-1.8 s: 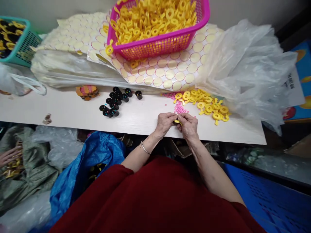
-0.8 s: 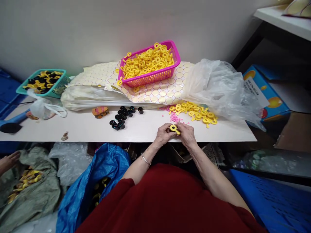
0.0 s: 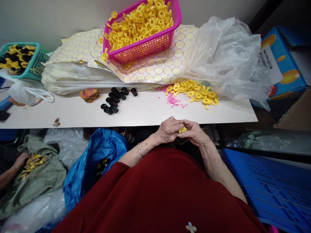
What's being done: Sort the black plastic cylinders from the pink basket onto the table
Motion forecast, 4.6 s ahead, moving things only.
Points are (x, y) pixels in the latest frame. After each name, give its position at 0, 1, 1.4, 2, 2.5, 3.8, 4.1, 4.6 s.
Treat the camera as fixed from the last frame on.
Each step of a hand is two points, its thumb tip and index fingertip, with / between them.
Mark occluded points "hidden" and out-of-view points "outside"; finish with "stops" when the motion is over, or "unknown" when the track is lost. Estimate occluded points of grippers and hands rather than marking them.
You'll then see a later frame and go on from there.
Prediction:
black plastic cylinder: (134, 92) (134, 92) (134, 91) (164, 107) (166, 108) (164, 108) (165, 109) (175, 115)
left hand: (184, 130)/(183, 134) (168, 124)/(167, 117) (137, 94)/(135, 90) (167, 111)/(166, 105) (167, 112)/(167, 106) (164, 112)/(166, 107) (164, 112)/(167, 107) (176, 119)/(177, 114)
right hand: (178, 136)/(176, 124) (178, 137)/(176, 130) (181, 129)/(176, 126) (185, 104)/(184, 105) (182, 95)/(180, 96) (185, 114)/(182, 118) (184, 117)/(183, 117) (180, 112)/(177, 113)

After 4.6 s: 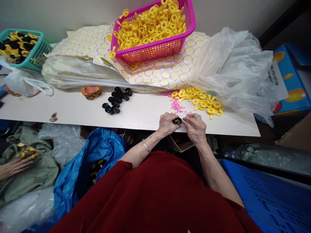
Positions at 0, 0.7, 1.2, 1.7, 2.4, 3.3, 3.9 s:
yellow plastic ring with stem: hidden hidden hidden (202, 113) (183, 119) (178, 122) (178, 123)
left hand: (178, 125)/(179, 120) (178, 125)/(178, 122) (177, 125)/(178, 120) (178, 126)/(178, 120) (178, 126)/(178, 117) (179, 117)/(180, 119) (179, 115)/(176, 116)
right hand: (183, 120)/(180, 120) (179, 120)/(176, 124) (211, 110)/(213, 110) (203, 116)/(200, 115) (182, 121)/(183, 116) (179, 117)/(178, 117) (178, 115)/(179, 120)

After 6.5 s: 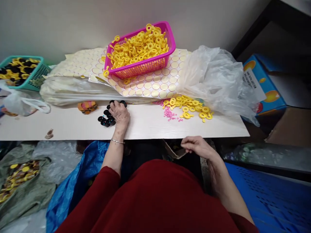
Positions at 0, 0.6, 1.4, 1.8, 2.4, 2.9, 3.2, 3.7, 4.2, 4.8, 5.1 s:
black plastic cylinder: hidden (159, 124) (170, 127) (170, 127) (169, 128) (171, 127) (171, 128) (170, 128) stops
yellow plastic ring with stem: hidden hidden hidden hidden hidden hidden (187, 114) (183, 128) (181, 124) (172, 126) (174, 127)
tiny pink bead: hidden hidden hidden (182, 127) (177, 127) (174, 127) (174, 128) (173, 127) (174, 128) hidden hidden
left hand: (124, 109)/(123, 107) (163, 125)/(161, 117) (175, 131)/(173, 124) (175, 132)/(173, 126) (173, 130)/(173, 127) (176, 132)/(174, 127) (176, 133)/(174, 126) (176, 133)/(174, 126) (175, 132)/(174, 127) (170, 126)/(174, 124) (174, 124)/(176, 126)
right hand: (181, 142)/(181, 144) (180, 125)/(177, 127) (183, 126)/(184, 127) (183, 126)/(181, 127) (174, 126)/(172, 129) (182, 118)/(183, 114) (185, 117)/(187, 113) (184, 123)/(184, 126) (176, 126)/(177, 122) (171, 129)/(169, 127) (171, 125)/(171, 125)

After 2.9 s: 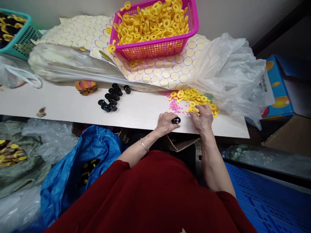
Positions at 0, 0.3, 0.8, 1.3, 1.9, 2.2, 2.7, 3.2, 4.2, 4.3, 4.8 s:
black plastic cylinder: (176, 120) (176, 121) (176, 120) (176, 121) (174, 121) (175, 123) (177, 126) (176, 126) (191, 143) hidden hidden
yellow plastic ring with stem: hidden (193, 109) (186, 122) (186, 118) (176, 119) (179, 120) (177, 123) (177, 123) (193, 140) (194, 143) (196, 145)
left hand: (179, 126)/(177, 120) (178, 126)/(177, 120) (178, 126)/(177, 120) (178, 125)/(177, 120) (175, 119)/(178, 118) (179, 117)/(181, 119) (177, 116)/(178, 121) (176, 115)/(176, 119) (196, 145)/(196, 139) (196, 146)/(195, 142) (195, 149)/(191, 147)
right hand: (188, 112)/(189, 109) (190, 111)/(192, 108) (188, 118)/(188, 121) (181, 120)/(182, 116) (175, 122)/(174, 120) (177, 118)/(176, 118) (178, 115)/(177, 119) (176, 113)/(178, 119) (197, 142)/(193, 131) (194, 143)/(191, 131) (191, 148)/(190, 138)

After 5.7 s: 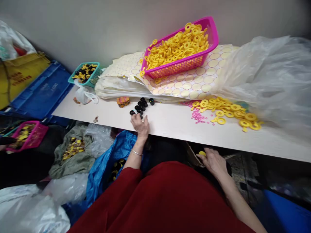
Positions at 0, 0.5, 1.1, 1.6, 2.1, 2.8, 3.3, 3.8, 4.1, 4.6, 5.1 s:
black plastic cylinder: (140, 116) (142, 114) (194, 127) (195, 127) (195, 127) stops
yellow plastic ring with stem: (221, 121) (221, 121) (221, 121) (221, 121) (221, 121) (221, 121) (221, 121) (217, 119) (219, 119) (212, 129) (199, 140)
left hand: (146, 116)/(142, 115) (145, 116)/(142, 114) (197, 131)/(196, 122) (201, 131)/(196, 121) (201, 132)/(197, 121) (202, 133)/(200, 127) (200, 133)/(200, 127) (201, 135)/(200, 127) (200, 135)/(199, 127) (203, 137)/(200, 123) (205, 134)/(198, 136)
right hand: (198, 153)/(200, 153) (217, 129)/(214, 128) (216, 129)/(212, 131) (220, 128)/(217, 128) (223, 127)/(220, 128) (203, 127)/(200, 128) (201, 128)/(197, 130) (214, 122)/(214, 121) (215, 120)/(218, 120) (213, 126)/(213, 128) (199, 139)/(200, 137)

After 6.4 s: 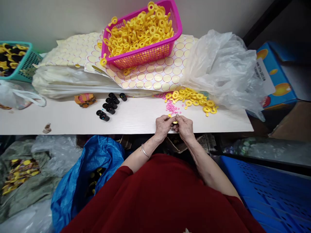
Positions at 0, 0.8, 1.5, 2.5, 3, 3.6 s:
black plastic cylinder: (174, 126) (179, 131) hidden hidden hidden hidden
yellow plastic ring with stem: (174, 122) (179, 126) (187, 143) (177, 142) hidden hidden
black plastic cylinder: (104, 117) (104, 117) (104, 117) (104, 117) (131, 118) (162, 119)
left hand: (179, 114)/(173, 121) (185, 133)/(181, 125) (188, 147)/(188, 145) (121, 118)/(113, 117) unknown
right hand: (175, 113)/(174, 119) (185, 117)/(181, 124) (185, 147)/(181, 135) (173, 142)/(175, 141) (182, 127)/(181, 128) (182, 109)/(181, 110)

